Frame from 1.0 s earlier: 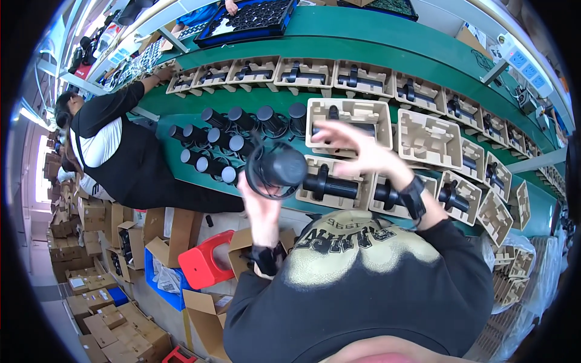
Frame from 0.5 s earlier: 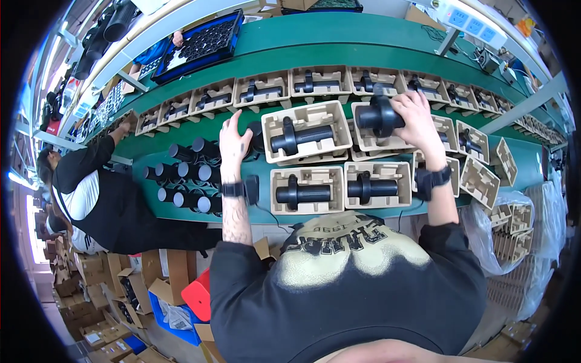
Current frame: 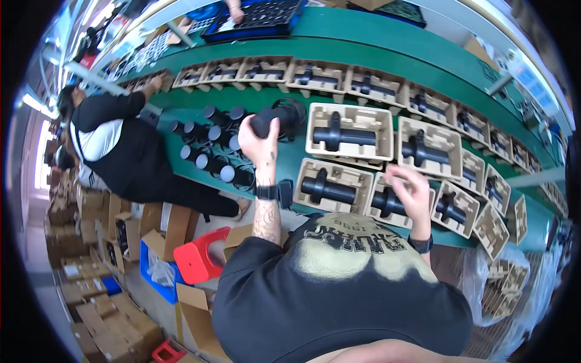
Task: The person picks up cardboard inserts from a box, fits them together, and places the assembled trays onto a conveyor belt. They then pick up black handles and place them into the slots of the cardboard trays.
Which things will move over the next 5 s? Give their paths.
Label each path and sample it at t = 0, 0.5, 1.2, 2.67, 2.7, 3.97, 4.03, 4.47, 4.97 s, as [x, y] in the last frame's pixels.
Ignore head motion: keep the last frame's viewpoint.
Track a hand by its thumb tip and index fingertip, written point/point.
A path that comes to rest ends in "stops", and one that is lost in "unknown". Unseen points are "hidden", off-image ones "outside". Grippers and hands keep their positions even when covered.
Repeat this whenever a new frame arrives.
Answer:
black handle with round collar: [274, 121] [382, 164] [444, 187] [478, 225] stops
black handle with round collar: [296, 113] [296, 113] hidden [502, 182] [509, 187] [516, 200] [520, 204] [544, 217] [544, 217]
black handle with round collar: hidden hidden hidden [467, 207] [476, 207] [462, 191] [462, 194] [462, 210] [446, 207]
left hand: [277, 122]/[257, 116] [260, 132]/[245, 124] [265, 127]/[265, 102] [478, 197]/[483, 207] [484, 205]/[490, 217] [466, 207]/[474, 207] [465, 209]/[473, 210] [470, 218]/[473, 212] [452, 211]/[459, 210]
right hand: [394, 182]/[393, 160] [357, 200]/[357, 172] [410, 204]/[418, 182] [492, 229]/[500, 209] [497, 229]/[503, 206] [513, 198]/[517, 192] [513, 196]/[517, 188] unknown

